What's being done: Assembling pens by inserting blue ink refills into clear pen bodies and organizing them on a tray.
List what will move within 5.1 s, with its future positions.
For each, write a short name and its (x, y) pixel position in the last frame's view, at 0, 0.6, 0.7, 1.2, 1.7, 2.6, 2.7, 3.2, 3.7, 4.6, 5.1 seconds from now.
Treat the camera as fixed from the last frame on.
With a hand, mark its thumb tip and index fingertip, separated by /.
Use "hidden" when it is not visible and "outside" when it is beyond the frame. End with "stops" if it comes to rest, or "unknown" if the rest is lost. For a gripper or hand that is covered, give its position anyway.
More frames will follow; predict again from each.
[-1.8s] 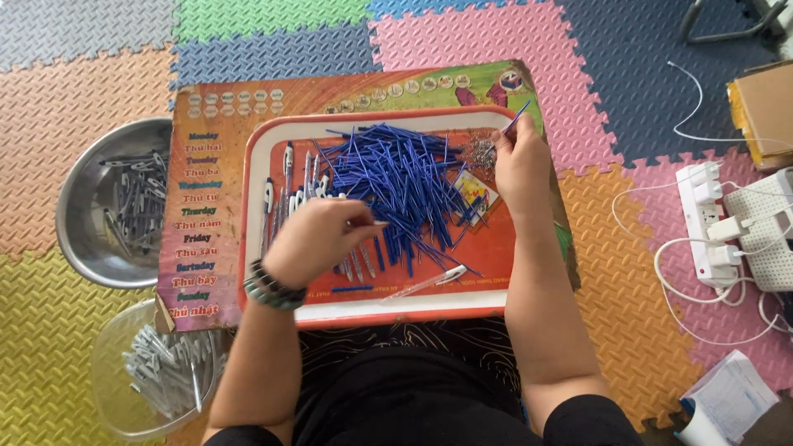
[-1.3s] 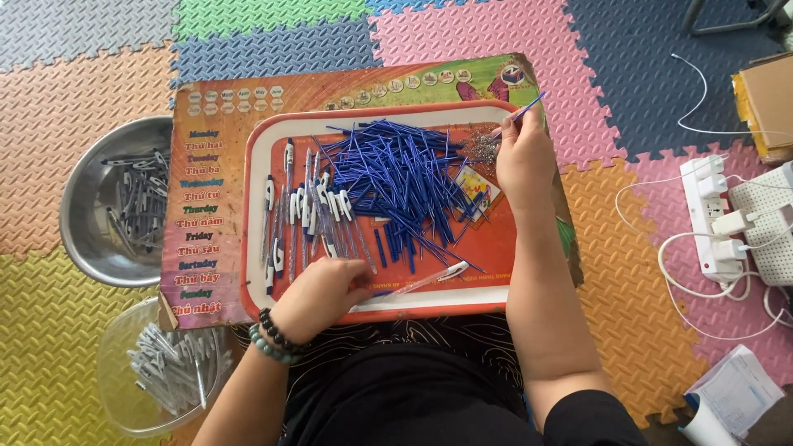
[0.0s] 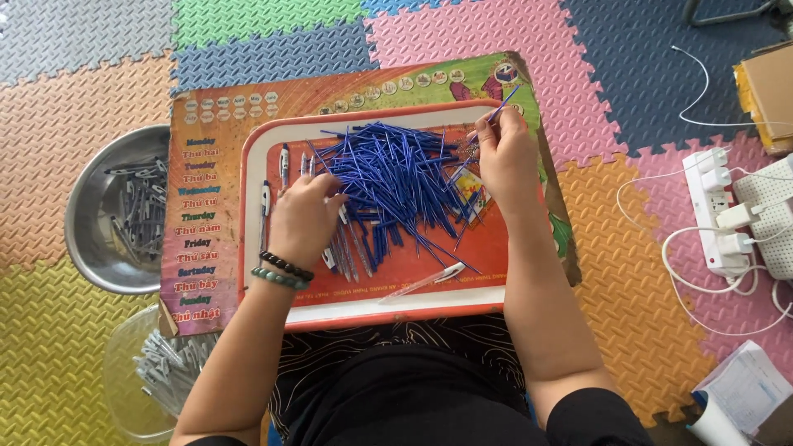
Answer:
blue ink refill: (499, 108) (510, 108) (510, 109) (438, 144) (425, 158) (436, 151) (445, 148) (459, 144) (438, 153) (434, 163) (518, 111)
clear pen body with white clip: hidden hidden hidden (366, 196) (382, 196) (386, 200) (389, 204) (393, 223) (378, 223) (353, 214) (394, 256)
blue ink refill: hidden hidden hidden hidden hidden hidden hidden (411, 166) hidden hidden (525, 126)
left hand: (346, 197)/(338, 186) (346, 230)/(328, 224) (348, 227)/(332, 221) (371, 191)/(363, 164) (373, 187)/(376, 160) (378, 191)/(379, 164) (383, 195)/(387, 169) (392, 210)/(401, 185) (376, 201)/(387, 178) (356, 192)/(373, 179) (398, 241)/(415, 210)
right hand: (485, 117)/(484, 127) (497, 112)/(491, 112) (482, 119)/(486, 113) (405, 163)/(412, 159) (392, 172)/(403, 166) (406, 165)/(410, 153) (416, 162)/(410, 149) (421, 138)/(415, 147) (406, 154)/(406, 175) (412, 157)/(400, 164) (498, 114)/(496, 125)

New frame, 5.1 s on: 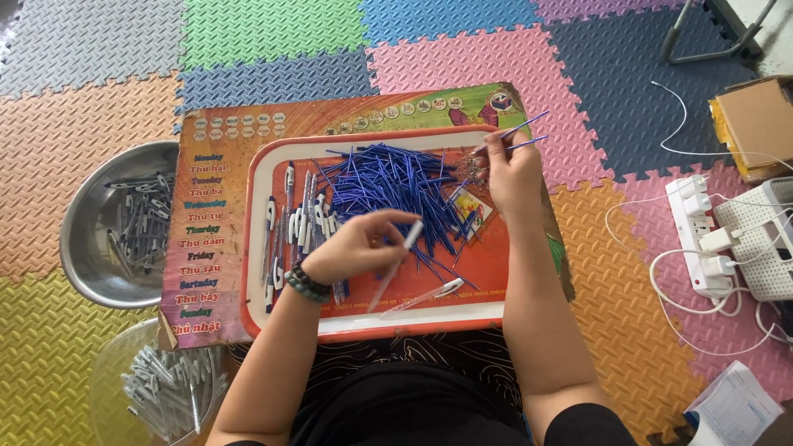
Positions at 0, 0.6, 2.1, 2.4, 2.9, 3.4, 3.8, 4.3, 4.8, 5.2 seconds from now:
blue ink refill: (512, 131) (501, 148) (435, 168) (422, 179) (416, 187) (411, 192) (413, 195) (423, 192) (443, 165) (444, 169)
clear pen body with white clip: (395, 266) (398, 288) stops
clear pen body with white clip: hidden hidden (371, 226) (380, 221) (381, 218) (382, 218) (380, 218) (382, 219) (389, 230) (395, 244)
left hand: (399, 252)/(414, 222) (411, 260)/(414, 235) (365, 198)/(368, 180) (377, 213)/(370, 174) (378, 225)/(364, 171) (379, 224)/(363, 171) (378, 221)/(364, 170) (377, 222)/(366, 167) (389, 231)/(378, 171) (391, 247)/(386, 177)
right hand: (493, 134)/(491, 143) (470, 143)/(475, 159) (399, 186)/(406, 181) (387, 195)/(395, 188) (384, 201)/(389, 196) (383, 203)/(387, 199) (383, 204)/(386, 199) (381, 204)/(390, 199) (414, 179)/(403, 175) (399, 181)/(402, 191)

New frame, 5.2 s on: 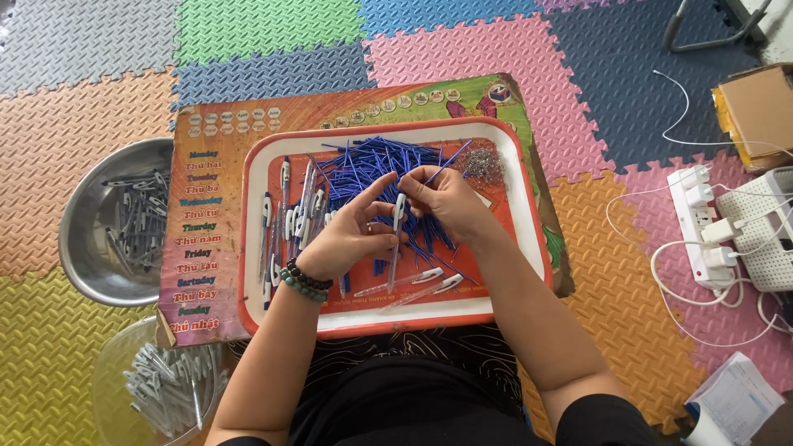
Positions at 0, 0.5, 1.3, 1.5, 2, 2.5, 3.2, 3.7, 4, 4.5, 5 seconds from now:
blue ink refill: (446, 165) (448, 166) (466, 175) (482, 159) (491, 153) (457, 167) (413, 185) (408, 194) (404, 194) hidden hidden
clear pen body with white clip: (396, 240) (394, 240) (390, 249) (388, 255) (384, 257) (385, 250) (367, 241) (344, 211) (344, 225) (378, 219) (398, 264)
blue ink refill: hidden hidden (409, 192) (421, 182) (453, 165) hidden hidden hidden hidden hidden hidden
left hand: (392, 243)/(387, 173) (390, 242)/(396, 203) (384, 247)/(401, 211) (383, 251)/(400, 211) (383, 256)/(396, 199) (382, 243)/(391, 196) (372, 218)/(384, 202) (354, 197)/(364, 195) (354, 203)/(364, 196) (377, 224)/(384, 208) (406, 266)/(407, 256)
right hand: (401, 178)/(404, 187) (402, 176)/(406, 186) (416, 163)/(407, 164) (447, 145)/(433, 154) (471, 137)/(463, 155) (413, 172)/(411, 179) (410, 176)/(408, 184) (411, 178)/(410, 188) (410, 177)/(406, 184) (402, 170)/(399, 165) (375, 167)/(381, 157)

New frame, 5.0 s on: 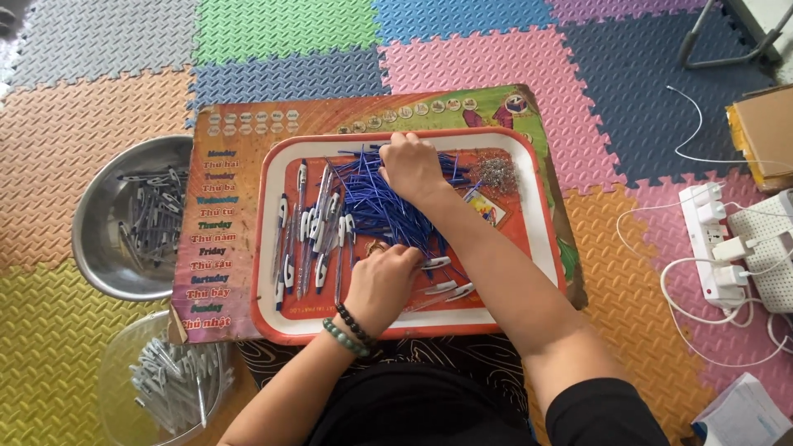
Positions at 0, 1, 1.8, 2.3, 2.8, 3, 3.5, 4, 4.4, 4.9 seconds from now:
blue ink refill: hidden (546, 104) (440, 165) (431, 181) (427, 187) (435, 183) (453, 173) (464, 176) (475, 174) (435, 198)
clear pen body with white clip: (409, 269) (410, 289) stops
clear pen body with white clip: hidden hidden (395, 210) (393, 211) (394, 214) (392, 213) (406, 235) (410, 242) (403, 245) (375, 226)
left hand: (415, 271)/(417, 261) (339, 245)/(330, 234) (393, 204)/(384, 175) (393, 210)/(378, 174) (394, 211)/(377, 176) (391, 210)/(375, 176) (408, 231)/(404, 194) (410, 241)/(413, 205) (403, 241)/(407, 197) (378, 206)/(394, 198)
right hand: (385, 169)/(392, 160) (544, 102)/(520, 115) (407, 182)/(409, 177) (397, 194)/(404, 189) (397, 197)/(402, 194) (392, 205)/(391, 206) (411, 176)/(414, 187) (426, 166)/(418, 175) (433, 170)/(433, 177) (406, 184)/(400, 206)

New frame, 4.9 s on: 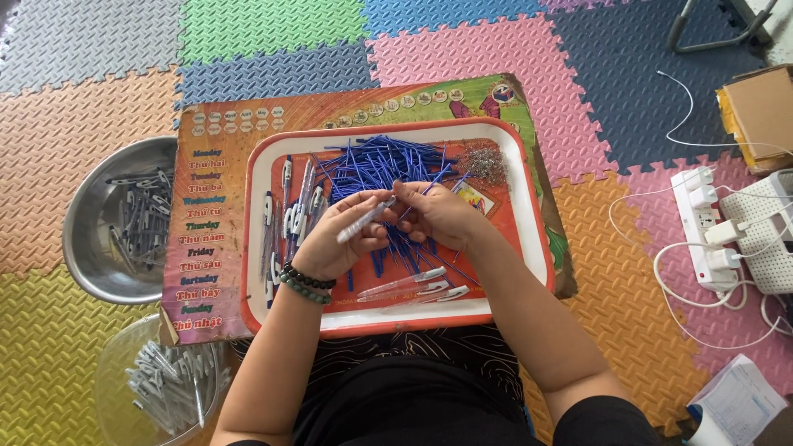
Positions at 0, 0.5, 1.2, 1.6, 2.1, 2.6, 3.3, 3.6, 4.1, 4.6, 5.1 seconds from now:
blue ink refill: (425, 192) (424, 188) (422, 183) (412, 181) (432, 189) (437, 180) (418, 252) (411, 278) (412, 287) (422, 294) (406, 318)
clear pen body with white clip: (365, 221) (344, 217) (335, 213) (336, 215) (342, 194) (325, 227) (328, 231) (334, 230) (359, 250) stops
left hand: (368, 200)/(384, 193) (355, 194)/(372, 187) (356, 195)/(363, 194) (358, 197)/(369, 194) (356, 217)/(376, 194) (353, 246)/(348, 242) (353, 252)/(338, 252) (347, 256)/(342, 233) (359, 270)/(362, 251) (350, 272)/(353, 252) (353, 273)/(354, 251)
right hand: (395, 178)/(390, 201) (413, 168)/(399, 175) (410, 173)/(404, 183) (409, 175)/(404, 184) (398, 192)/(397, 195) (398, 180)/(400, 183) (414, 173)/(422, 178) (403, 273)/(406, 265) (410, 294)/(414, 280) (410, 285)/(414, 282) (400, 283)/(404, 281)

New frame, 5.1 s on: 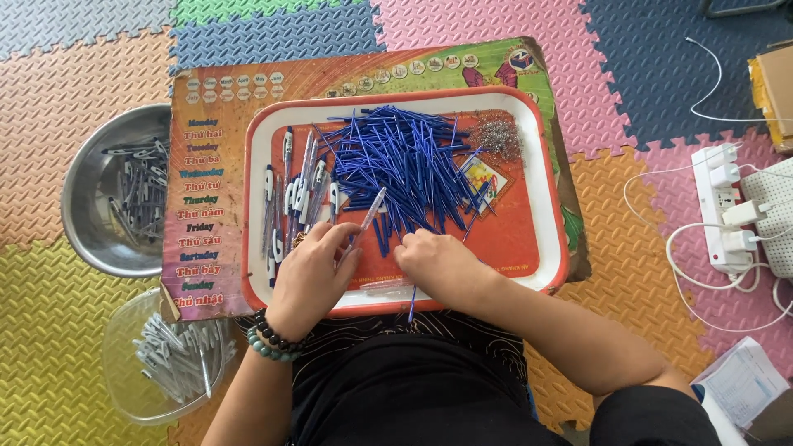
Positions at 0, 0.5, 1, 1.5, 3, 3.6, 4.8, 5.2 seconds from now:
blue ink refill: (413, 299) (510, 162) (460, 164) (449, 118) (434, 147) (452, 136) (461, 149) (433, 168)
clear pen body with white clip: (362, 227) (403, 251) (405, 258) stops
clear pen body with white clip: (333, 214) (333, 214) (329, 223) (359, 185) (394, 182) (405, 197) (400, 213) (373, 184)
left hand: (359, 254)/(359, 230) (386, 264)/(393, 255) (336, 214)/(321, 199) (367, 166)/(369, 148) (393, 180)/(376, 136) (406, 196)/(404, 159) (402, 206)/(401, 151) (372, 171)/(389, 164)
right hand: (407, 263)/(411, 261) (486, 165)/(487, 160) (450, 175)/(448, 159) (417, 133)/(418, 136) (392, 163)/(396, 157) (418, 139)/(414, 139) (423, 145)/(421, 150) (402, 154)/(393, 175)

